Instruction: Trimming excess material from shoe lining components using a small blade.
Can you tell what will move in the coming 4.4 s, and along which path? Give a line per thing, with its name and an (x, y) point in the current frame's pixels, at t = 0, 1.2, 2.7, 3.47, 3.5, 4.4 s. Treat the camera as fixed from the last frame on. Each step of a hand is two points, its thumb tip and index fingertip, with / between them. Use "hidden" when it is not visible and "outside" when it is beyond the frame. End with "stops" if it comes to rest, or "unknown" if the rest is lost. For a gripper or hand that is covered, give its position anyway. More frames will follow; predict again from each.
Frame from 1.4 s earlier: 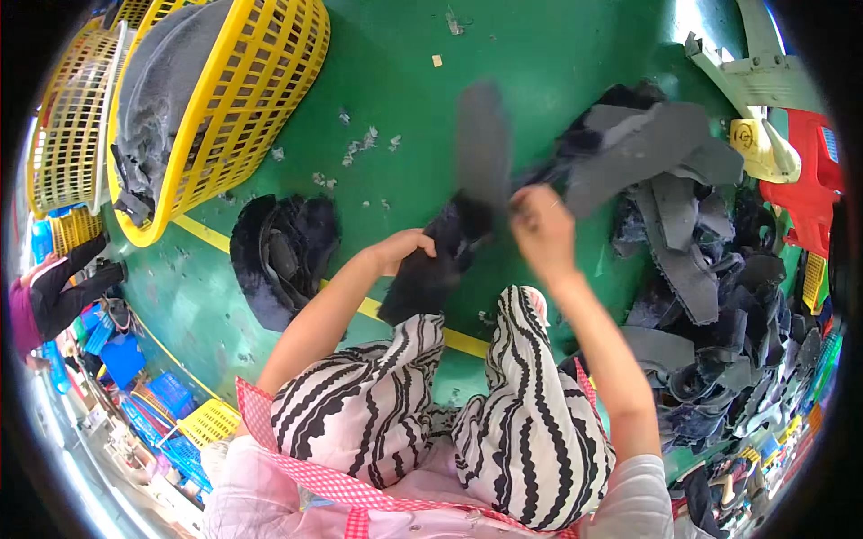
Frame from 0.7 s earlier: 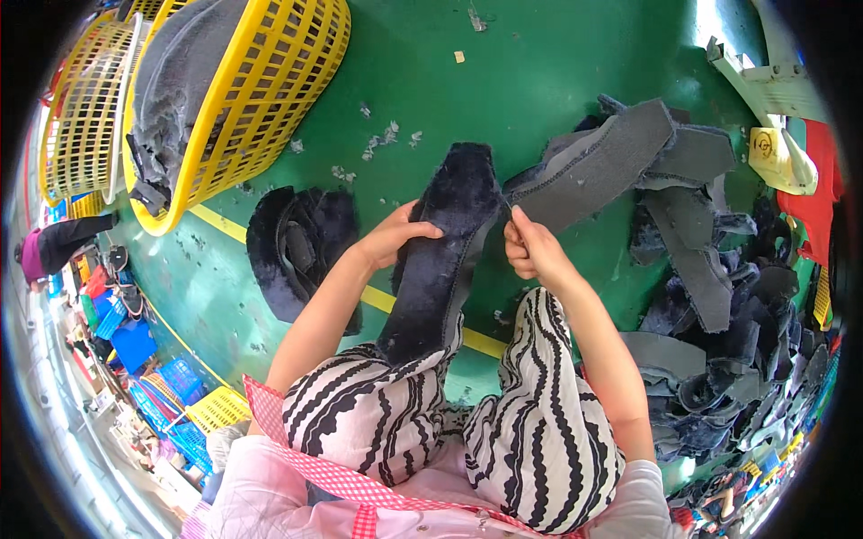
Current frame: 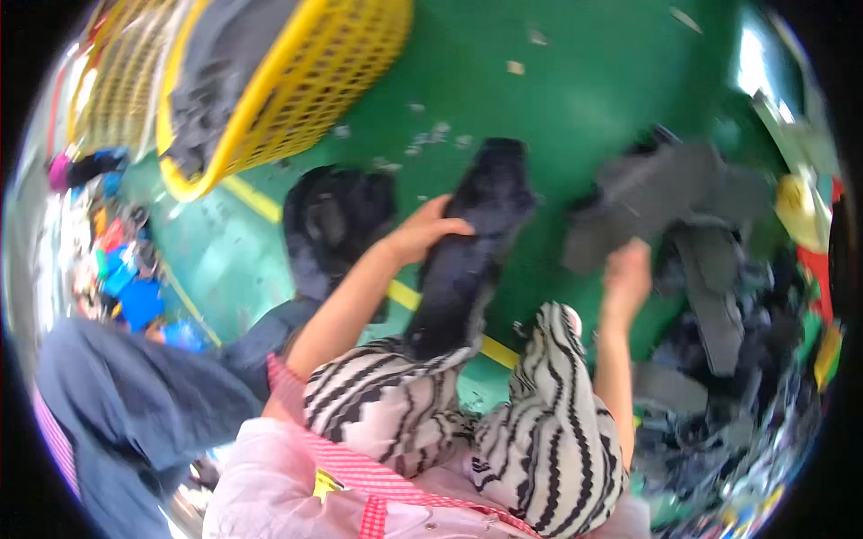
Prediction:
small metal thread snips: hidden (602, 275) hidden hidden hidden (641, 302)
stack of dark plush linings: (469, 245) (542, 286) (571, 302) (554, 240) (543, 244) (379, 217)
chain of stitched dark linings: (654, 195) (654, 195) (664, 250) (747, 251) (741, 247) (700, 258)
left hand: (474, 230)/(475, 205) (520, 290)/(531, 264) (564, 292)/(573, 267) (523, 240)/(537, 210) (512, 243)/(526, 217) (345, 242)/(360, 208)
right hand: (634, 248)/(617, 253) (611, 280)/(600, 310) (571, 360)/(574, 361) (809, 333)/(808, 348) (804, 337)/(803, 356) (651, 282)/(637, 309)

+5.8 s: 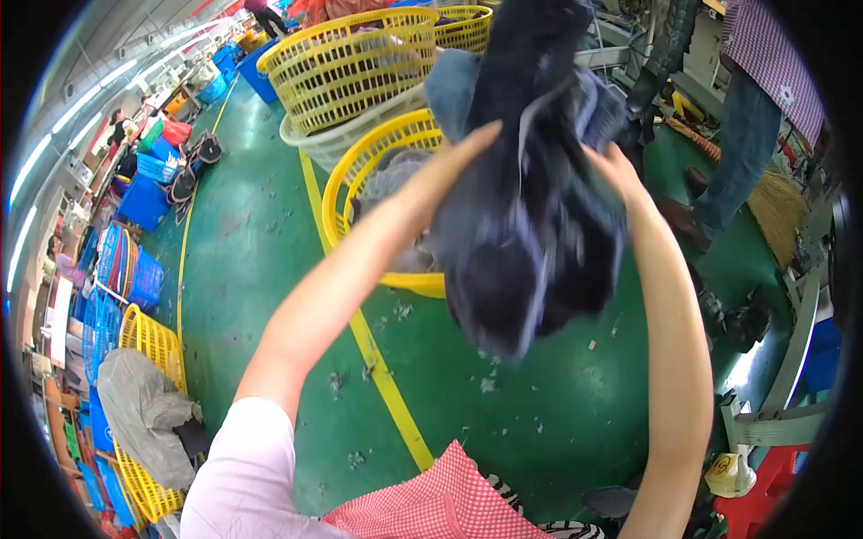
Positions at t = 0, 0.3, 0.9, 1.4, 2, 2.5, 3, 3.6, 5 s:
stack of dark plush linings: (519, 148) (532, 184) (589, 217) (633, 304) (633, 304) hidden hidden hidden hidden
curled bundle of dark linings: (539, 249) (541, 222) hidden hidden hidden hidden hidden hidden hidden
stack of dark plush linings: hidden hidden hidden (577, 500) (629, 435) (559, 473) (527, 480) (531, 487) (532, 471)
chain of stitched dark linings: (614, 501) (614, 501) (614, 501) (632, 460) (615, 479) (630, 497) (613, 497) stops
left hand: (488, 133)/(507, 135) (541, 172)/(513, 136) (594, 186)/(604, 183) (593, 495)/(578, 502) (624, 448)/(625, 430) (561, 479)/(569, 469) (526, 487)/(534, 477) (529, 491)/(539, 484) (537, 476)/(538, 470)
right hand: (561, 145)/(600, 146) (570, 185)/(580, 191) (650, 512)/(640, 526) (566, 511)/(578, 511) (663, 513)/(668, 510) outside (561, 504)/(540, 515) (562, 513)/(542, 527) (583, 502)/(584, 508)

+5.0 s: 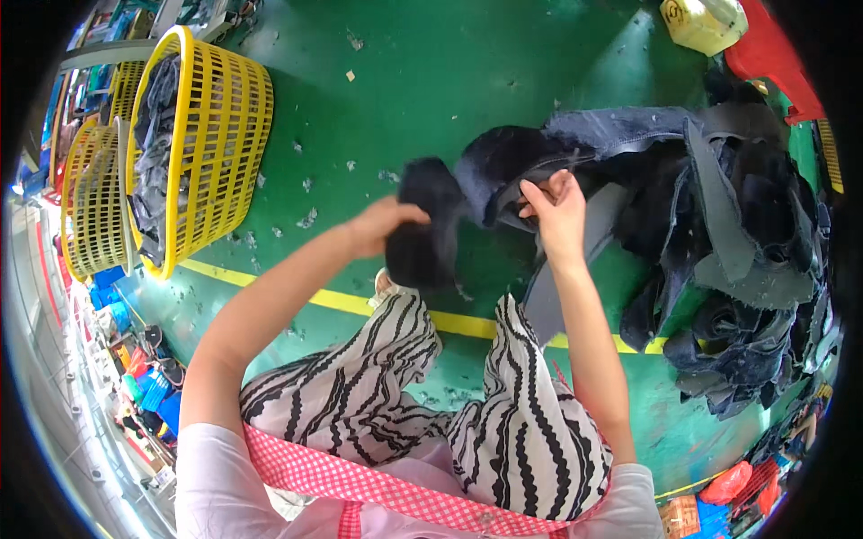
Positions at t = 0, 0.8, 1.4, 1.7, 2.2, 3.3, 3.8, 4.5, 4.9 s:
small metal thread snips: hidden hidden hidden hidden hidden (534, 232) (568, 214) (563, 217) (560, 219)
stack of dark plush linings: (425, 222) (468, 239) (456, 225) (435, 193) (493, 228) (524, 192) (492, 214) (462, 236) (461, 226)
chain of stitched dark linings: (593, 148) (592, 168) (595, 166) (608, 163) (640, 177) (656, 170) (645, 168) (662, 142) (632, 144)
left hand: (429, 223)/(440, 214) (473, 232)/(485, 214) (451, 232)/(461, 217) (424, 194)/(445, 187) (488, 230)/(495, 209) (514, 171)/(508, 163) (475, 212)/(479, 184) (460, 196)/(464, 209) (455, 212)/(461, 187)
right hand: (527, 191)/(544, 194) (520, 267)/(526, 293) (594, 237)/(600, 238) (619, 191)/(621, 171) (558, 269)/(554, 284) (521, 255)/(546, 221) (579, 207)/(567, 244) (582, 175)/(589, 171) (561, 230)/(549, 264)

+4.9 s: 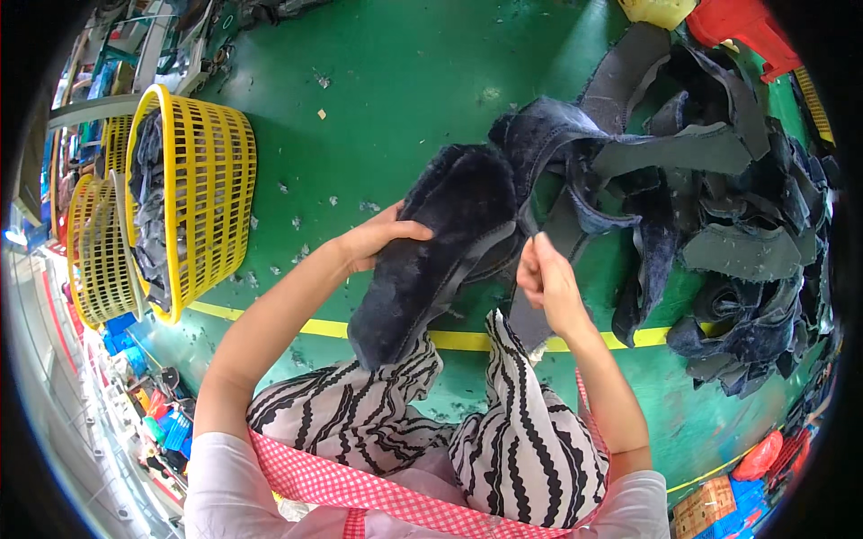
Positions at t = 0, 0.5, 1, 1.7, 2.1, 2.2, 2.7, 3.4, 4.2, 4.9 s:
small metal thread snips: (533, 229) hidden hidden (524, 165) hidden hidden hidden (496, 224) (455, 212) (455, 209)
stack of dark plush linings: (434, 249) (421, 258) (435, 250) (411, 248) (133, 191) (125, 178) (136, 161) (144, 145) stops
stack of dark plush linings: hidden hidden hidden hidden hidden (504, 82) (481, 81) (406, 255) (393, 265) (374, 265)
chain of stitched dark linings: (593, 141) (593, 141) (606, 139) (565, 133) (565, 133) (565, 133) (580, 105) (556, 109) (542, 113) (493, 121)
left hand: (431, 235)/(438, 209) (414, 244)/(417, 215) (411, 202)/(423, 200) (400, 238)/(406, 200) (102, 195)/(120, 171) (95, 185)/(113, 163) (121, 165)/(113, 160) (420, 231)/(433, 220) (395, 240)/(417, 231) (371, 216)/(384, 215)
right hand: (533, 239)/(528, 274) (578, 190)/(576, 213) (458, 254)/(495, 249) (539, 171)/(532, 208) (565, 164)/(562, 193) (567, 159)/(567, 187) (531, 87)/(536, 70) (488, 237)/(483, 262) (462, 201)/(466, 240) (435, 209)/(467, 201)

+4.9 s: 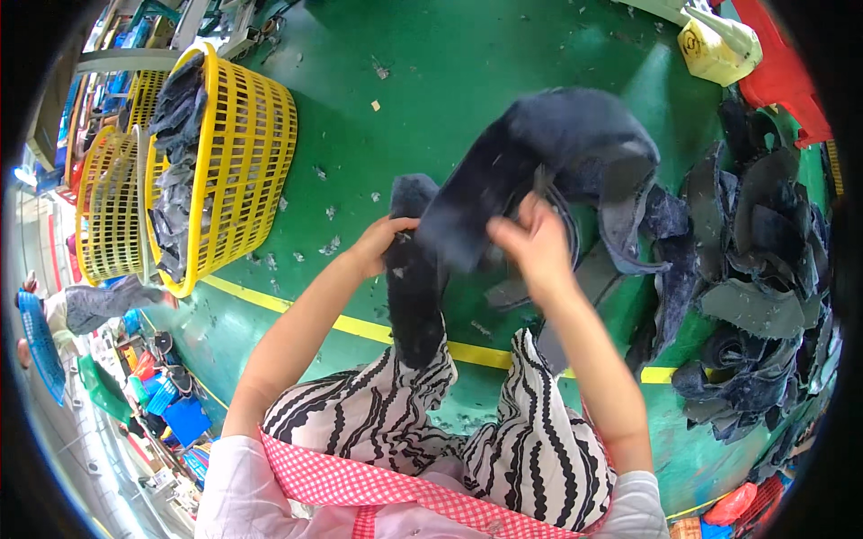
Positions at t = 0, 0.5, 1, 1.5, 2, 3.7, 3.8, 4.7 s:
small metal thread snips: (514, 230) (513, 227) (569, 156) hidden hidden hidden hidden hidden
stack of dark plush linings: (414, 269) (448, 257) (463, 253) (456, 271) (440, 233) (415, 242) (415, 244) (443, 283)
chain of stitched dark linings: (573, 155) (586, 170) (622, 176) (605, 188) (660, 184) (642, 198) stops
left hand: (420, 220)/(431, 220) (452, 244)/(459, 219) (464, 247)/(473, 228) (448, 213)/(471, 229) (440, 218)/(452, 203) (398, 194)/(414, 201) (392, 188)/(409, 196) (464, 254)/(471, 236)
right hand: (494, 227)/(526, 224) (525, 231)/(521, 264) (585, 171)/(589, 161) (501, 249)/(499, 245) (652, 192)/(652, 171) (483, 288)/(494, 292) (491, 276)/(501, 280) (497, 285)/(506, 289)

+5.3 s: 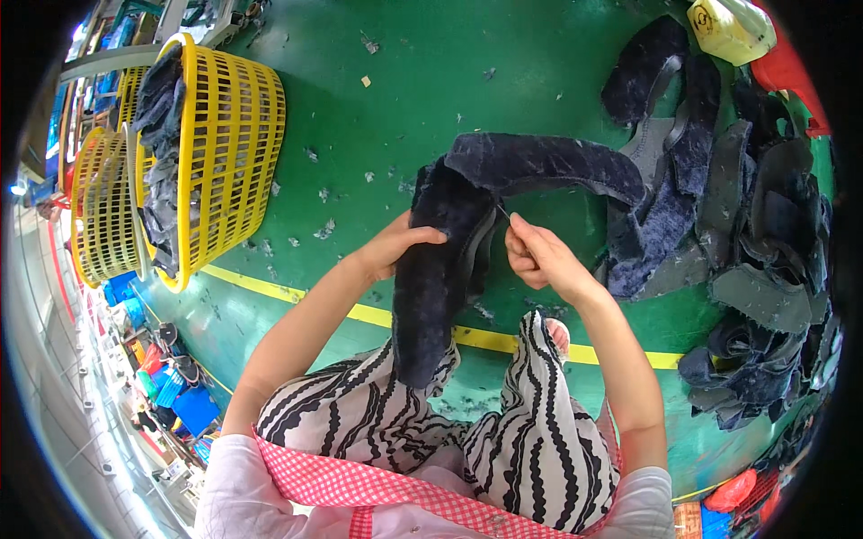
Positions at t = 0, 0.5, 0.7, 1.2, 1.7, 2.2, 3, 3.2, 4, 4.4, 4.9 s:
small metal thread snips: (504, 212) (512, 207) (510, 206) (503, 206) (529, 152) (455, 281) (550, 190) (528, 155) (525, 216) (513, 200) hidden
stack of dark plush linings: (438, 267) (442, 268) (441, 268) (431, 259) (435, 263) (442, 285) (425, 266) (427, 266) (436, 282) (431, 284) (428, 283)
chain of stitched dark linings: (654, 182) (654, 182) (654, 182) (654, 182) (654, 182) (654, 182) (654, 182) (654, 182) (612, 113) (605, 109) (602, 108)
left hand: (445, 238)/(450, 209) (454, 236)/(462, 211) (452, 234)/(460, 210) (434, 234)/(445, 207) (440, 237)/(445, 219) (445, 237)/(457, 231) (419, 245)/(433, 237) (422, 244)/(434, 247) (444, 248)/(448, 221) (440, 251)/(444, 221) (439, 255)/(442, 223)
right hand: (517, 214)/(528, 250) (523, 210)/(529, 246) (518, 211)/(527, 247) (514, 212)/(523, 247) (538, 176)/(549, 162) (477, 264)/(475, 259) (546, 199)/(548, 221) (542, 157)/(547, 153) (530, 222)/(532, 248) (520, 206)/(535, 229) (535, 187)/(542, 215)

